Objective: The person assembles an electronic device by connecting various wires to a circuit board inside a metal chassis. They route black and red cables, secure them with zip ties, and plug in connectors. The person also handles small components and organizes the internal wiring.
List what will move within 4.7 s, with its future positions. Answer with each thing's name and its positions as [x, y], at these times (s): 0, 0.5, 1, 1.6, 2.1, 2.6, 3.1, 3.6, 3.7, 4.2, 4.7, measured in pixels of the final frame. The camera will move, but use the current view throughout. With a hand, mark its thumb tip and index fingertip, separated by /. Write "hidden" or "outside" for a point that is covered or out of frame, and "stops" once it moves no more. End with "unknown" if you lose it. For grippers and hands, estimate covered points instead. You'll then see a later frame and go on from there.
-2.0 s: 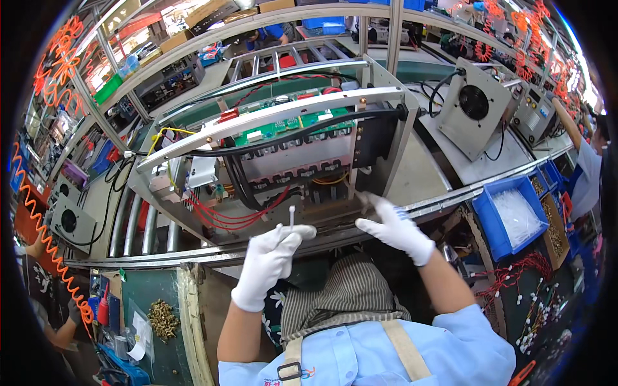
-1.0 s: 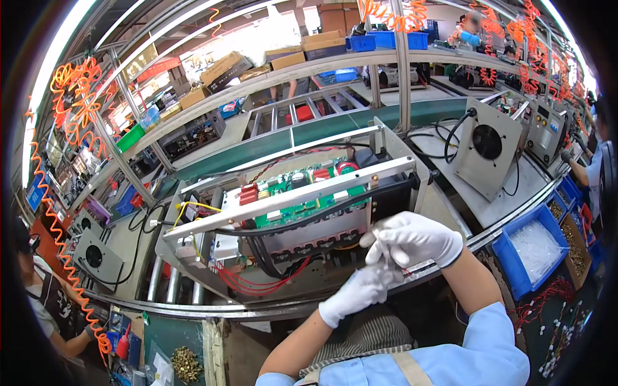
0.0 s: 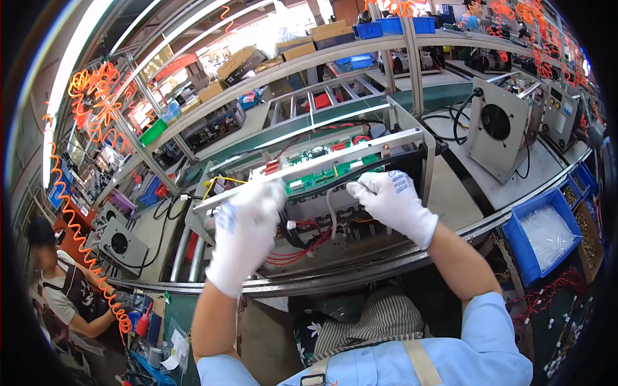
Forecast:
bunch of white zip ties: [263, 198] [333, 133] [326, 108] [311, 78] [304, 104] [300, 131] [295, 155] [301, 151] [315, 216] [337, 203] [334, 189]
white-sleeved cable with red wires and connector: [330, 205] [330, 199] [345, 142] [343, 109] [352, 118] [342, 147] [323, 157] [324, 136] [328, 156] [322, 158] [377, 195]
left hand: [277, 194]/[281, 192] [340, 143]/[337, 153] [332, 121]/[334, 131] [342, 81]/[332, 80] [336, 115]/[330, 108] [330, 150]/[324, 154] [295, 162]/[296, 160] [301, 167]/[304, 154] [335, 213]/[342, 204] [343, 176]/[354, 179] [344, 176]/[342, 163]
right hand: [351, 186]/[362, 197] [353, 176]/[343, 181] [372, 186]/[372, 189] [346, 137]/[349, 148] [363, 119]/[363, 131] [374, 176]/[368, 160] [375, 185]/[362, 154] [353, 170]/[352, 160] [354, 171]/[349, 160] [343, 172]/[325, 141] [359, 170]/[335, 157]

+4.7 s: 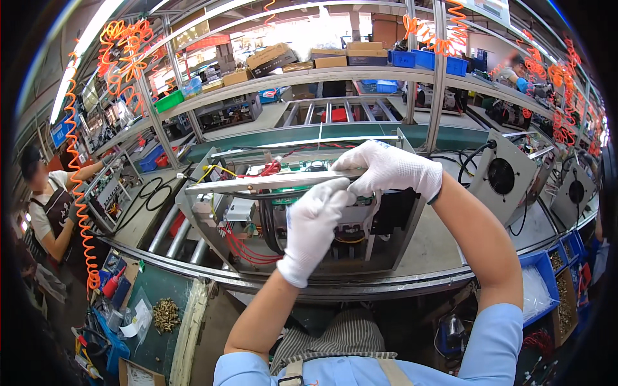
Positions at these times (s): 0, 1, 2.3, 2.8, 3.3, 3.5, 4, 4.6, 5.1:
bunch of white zip ties: [328, 205] [328, 215] [322, 219] [320, 184] [331, 177] [335, 206] [346, 216] [341, 215] [318, 254]
white zip tie: hidden hidden hidden hidden [350, 174] [355, 176] [351, 178] [348, 180] [356, 203]
left hand: [341, 195]/[343, 182] [332, 208]/[326, 200] [334, 182]/[345, 180] [347, 175]/[354, 185] [347, 167]/[341, 170] [352, 196]/[352, 196] [345, 205]/[348, 186] [352, 190]/[364, 202] [326, 247]/[334, 255]
right hand: [357, 192]/[337, 174] [350, 193]/[336, 181] [348, 198]/[336, 165] [353, 193]/[337, 173] [356, 194]/[341, 178] [359, 192]/[331, 161] [363, 187]/[339, 163] [366, 188]/[343, 161] [353, 218]/[346, 212]

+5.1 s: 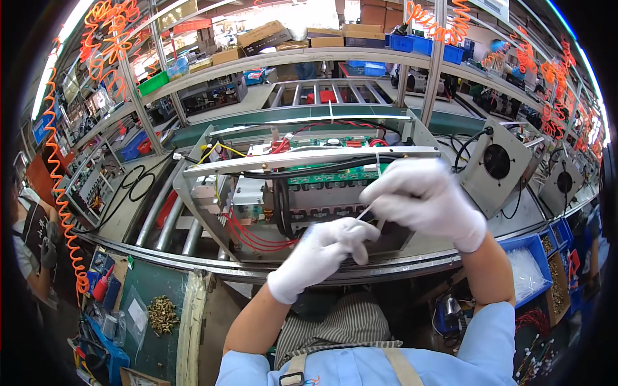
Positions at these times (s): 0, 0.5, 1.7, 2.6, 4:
bunch of white zip ties: [343, 236] [303, 221] [291, 198] [283, 178] [191, 197]
white zip tie: [365, 212] [296, 177] [295, 173] [307, 151] [309, 162]
left hand: [352, 228]/[358, 236] [299, 197]/[314, 198] [314, 176]/[322, 179] [301, 163]/[311, 172] [240, 185]/[235, 154]
right hand: [388, 197]/[381, 191] [329, 180]/[334, 134] [325, 174]/[305, 152] [324, 176]/[296, 145] [402, 162]/[401, 123]

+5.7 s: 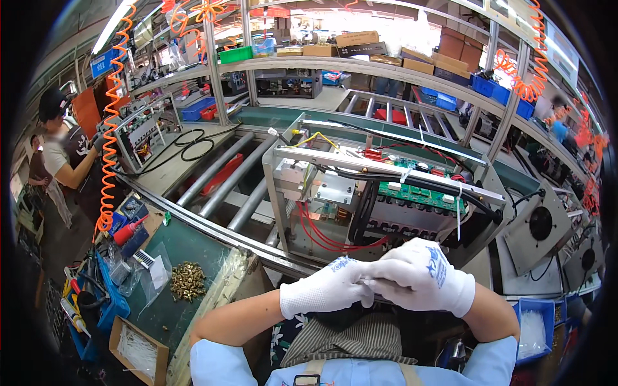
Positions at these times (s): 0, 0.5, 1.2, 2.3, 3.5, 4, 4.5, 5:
bunch of white zip ties: [363, 283] [329, 239] [321, 133] [328, 122] [315, 123] [300, 199] [309, 205] [304, 196]
white zip tie: [370, 280] [371, 225] [340, 141] [330, 147] hidden hidden hidden hidden
left hand: [369, 290]/[380, 289] [340, 229]/[347, 214] [319, 141]/[322, 149] [332, 125]/[326, 128] [311, 124]/[308, 123] [324, 189]/[329, 192] [328, 182]/[337, 178] [329, 177]/[333, 179]
right hand: [375, 285]/[372, 276] [395, 216]/[397, 214] [356, 142]/[349, 140] [338, 150]/[329, 147] [333, 180]/[334, 154] [337, 181]/[333, 154] [340, 185]/[331, 156] [345, 188]/[335, 153]

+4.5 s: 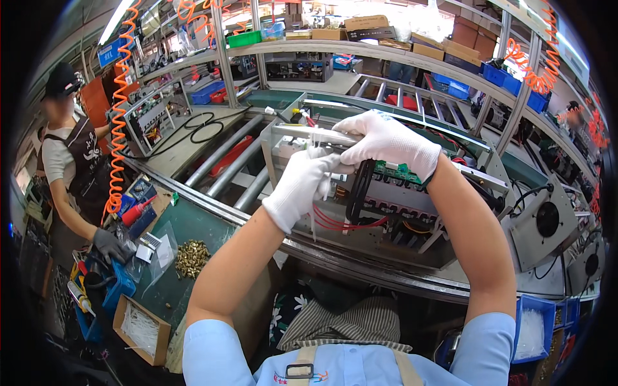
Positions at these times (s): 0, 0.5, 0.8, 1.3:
bunch of white zip ties: [314, 183] [309, 174] [302, 166] [310, 167]
left hand: [333, 160]/[343, 157] [334, 155]/[338, 157] [327, 147]/[339, 141] [335, 148]/[342, 155]
right hand: [345, 163]/[337, 135] [349, 166]/[341, 132] [357, 166]/[343, 133] [359, 166]/[345, 141]

